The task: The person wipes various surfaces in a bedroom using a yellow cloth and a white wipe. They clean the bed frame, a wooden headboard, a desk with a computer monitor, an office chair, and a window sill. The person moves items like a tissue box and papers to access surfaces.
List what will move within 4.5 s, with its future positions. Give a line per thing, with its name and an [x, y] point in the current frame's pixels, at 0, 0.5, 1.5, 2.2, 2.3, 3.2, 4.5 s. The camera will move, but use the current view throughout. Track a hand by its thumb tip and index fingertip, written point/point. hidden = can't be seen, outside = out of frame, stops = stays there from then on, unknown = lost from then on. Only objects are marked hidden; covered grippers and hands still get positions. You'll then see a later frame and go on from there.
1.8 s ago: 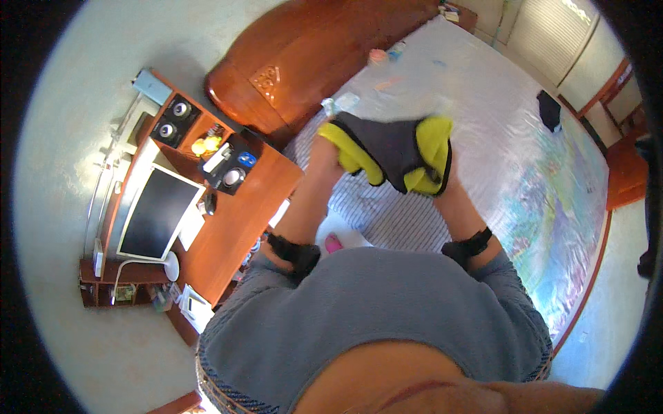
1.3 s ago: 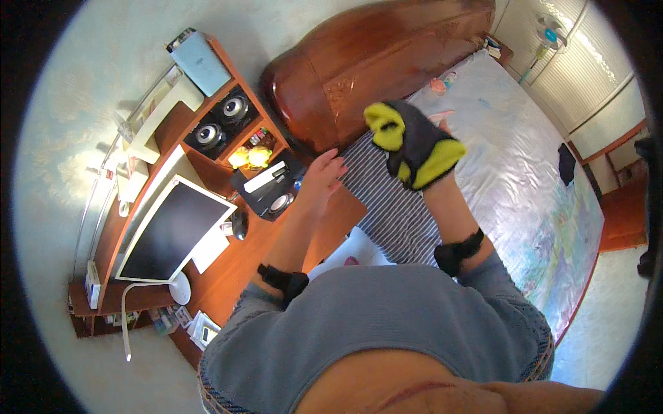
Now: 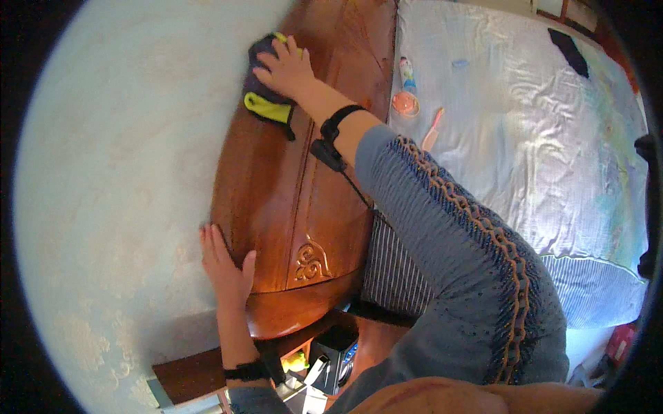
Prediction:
gray and yellow cloth: [269, 85] [354, 71] [377, 190] [359, 166] [375, 193] [358, 284] [299, 281]
left hand: [249, 252]/[213, 226] [250, 258]/[201, 237] [247, 256]/[203, 236] [249, 252]/[207, 231] [249, 251]/[207, 229] [247, 246]/[211, 224] [305, 368]/[257, 355]
right hand: [257, 71]/[263, 53] [355, 65]/[355, 53] [352, 176]/[358, 160] [352, 151]/[361, 140] [356, 185]/[362, 176] [353, 269]/[341, 270] [325, 295]/[325, 286]

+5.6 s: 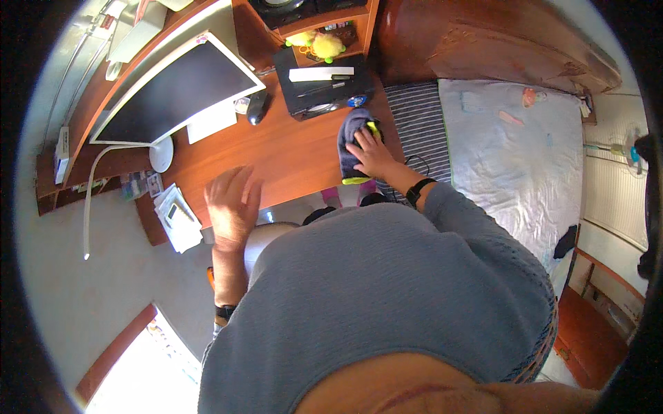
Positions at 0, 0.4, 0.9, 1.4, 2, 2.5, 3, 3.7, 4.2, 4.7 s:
gray and yellow cloth: [357, 145] [386, 138] [417, 101] [326, 81] [280, 65] [341, 97] [340, 78] [428, 147] [388, 119] [370, 111]
slim white and black remote: [321, 73] [321, 73] [332, 77] [275, 146] [249, 212] [247, 189] [279, 140] [341, 78] [319, 87] [319, 87]
left hand: [257, 182]/[249, 166] [314, 115]/[310, 89] [320, 94]/[317, 78] [281, 158]/[269, 153] [260, 221]/[248, 215] [258, 198]/[246, 194] [282, 149]/[272, 138] [331, 91]/[334, 70] [318, 109]/[279, 94] [311, 103]/[280, 91]
right hand: [359, 165]/[351, 144] [391, 136]/[392, 126] [421, 96]/[427, 86] [325, 99]/[319, 88] [273, 59]/[275, 52] [343, 93]/[341, 86] [344, 94]/[332, 86] [436, 140]/[430, 126] [391, 104]/[386, 89] [371, 92]/[368, 83]

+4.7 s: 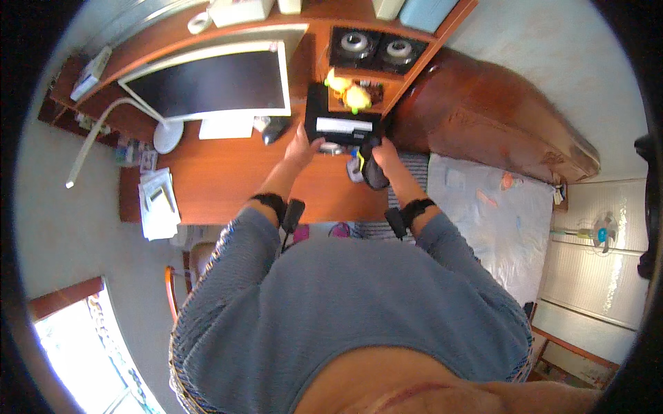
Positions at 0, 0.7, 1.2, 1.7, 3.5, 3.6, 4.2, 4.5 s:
gray and yellow cloth: [369, 166] [431, 94] [337, 16] [384, 45] [343, 32] [334, 31] [190, 107] [213, 49]
left hand: [323, 142]/[300, 123] [287, 101]/[268, 77] [269, 134]/[255, 114] [197, 161]/[186, 149] [237, 177]/[231, 168] [234, 178]/[228, 169] [200, 111]/[175, 94] [219, 65]/[212, 46]
right hand: [375, 149]/[374, 140] [452, 103]/[453, 79] [324, 19]/[322, 13] [389, 46]/[394, 27] [335, 25]/[338, 11] [321, 26]/[321, 12] [179, 101]/[177, 85] [320, 5]/outside

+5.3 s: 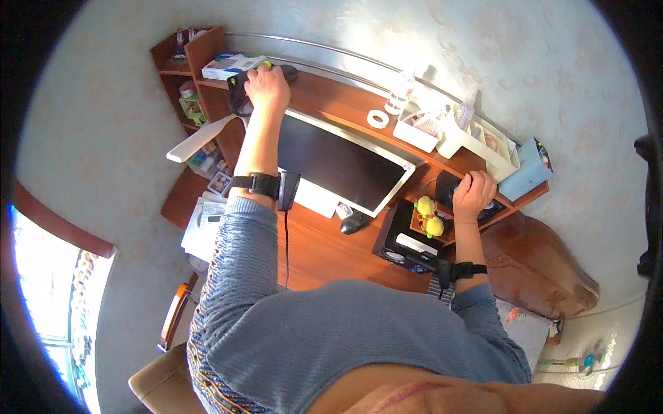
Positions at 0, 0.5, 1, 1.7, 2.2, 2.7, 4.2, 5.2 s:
gray and yellow cloth: [255, 85] [337, 100] [277, 84] [279, 86] [280, 104] [279, 104] [306, 170] [363, 53]
flat white and blue box: [230, 66] [230, 66] [230, 66] [230, 66] [230, 66] [227, 71] [249, 62] [244, 66]
left hand: [279, 76]/[277, 71] [347, 102]/[352, 96] [296, 80]/[295, 70] [303, 83]/[301, 77] [306, 76]/[310, 70] [304, 74]/[311, 69] [295, 176]/[298, 167] [354, 49]/[365, 39]
right hand: [469, 173]/[473, 171] [466, 174]/[471, 171] [464, 174]/[469, 171] [320, 133]/[330, 100] [234, 87]/[244, 53] [245, 87]/[245, 74] [273, 70]/[276, 56] [320, 140]/[317, 114]

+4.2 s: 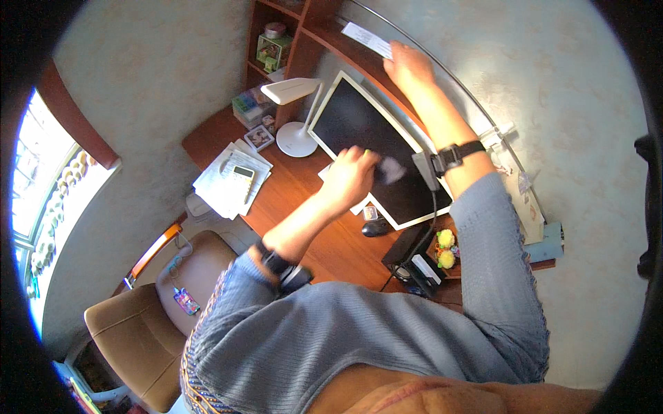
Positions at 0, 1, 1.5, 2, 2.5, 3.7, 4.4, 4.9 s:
gray and yellow cloth: [381, 169] [470, 92] [352, 14] [442, 85] [353, 113] [317, 169] [307, 163] [279, 169]
left hand: [369, 169]/[374, 162] [468, 85]/[479, 81] outside [442, 74]/[439, 70] [364, 112]/[361, 95] [338, 180]/[337, 168] [318, 174]/[318, 161] [294, 183]/[291, 168]
right hand: [385, 60]/[393, 48] [401, 146]/[412, 122] [391, 148]/[409, 120] [394, 147]/[409, 121] [393, 141]/[414, 113] [398, 139]/[412, 113] [399, 139]/[414, 113] [397, 135]/[409, 114]

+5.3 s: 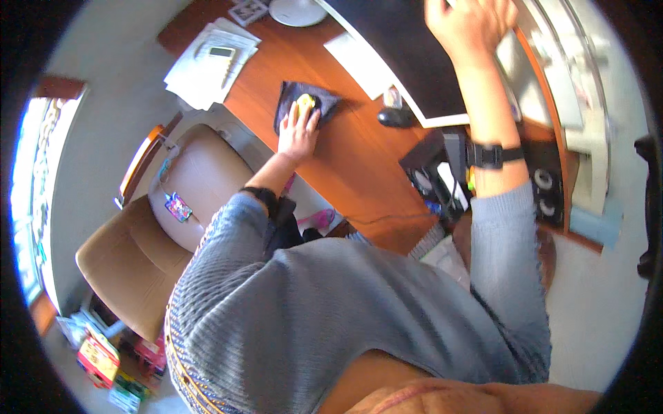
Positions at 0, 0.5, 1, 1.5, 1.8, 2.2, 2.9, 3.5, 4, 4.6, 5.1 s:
gray and yellow cloth: [306, 106] [346, 140] [392, 136] [365, 162] [387, 226] [387, 227] [390, 227] [397, 238] stops
light blue wipes packet: hidden hidden [447, 265] [447, 265] [447, 265] [447, 265] [447, 265] [447, 265] [443, 258] [484, 285] [470, 257]
white wipe: hidden hidden hidden hidden hidden hidden hidden hidden [437, 248] [465, 250] [391, 154]
left hand: [316, 133]/[318, 111] [345, 165]/[356, 147] [396, 137]/[405, 132] [367, 159]/[368, 148] [381, 214]/[387, 199] [357, 162]/[355, 148] [373, 162]/[372, 145] [368, 164]/[362, 142] [367, 165]/[366, 145] [437, 239]/[446, 228] [382, 113]/[392, 113]
right hand: outside [480, 141]/[514, 117] [433, 266]/[451, 256] [412, 274]/[426, 263] [387, 255]/[407, 241] [371, 227]/[386, 214] [376, 229]/[386, 214] [429, 256]/[442, 263] [432, 258]/[433, 255] [465, 275]/[468, 257] [465, 249]/[465, 232]

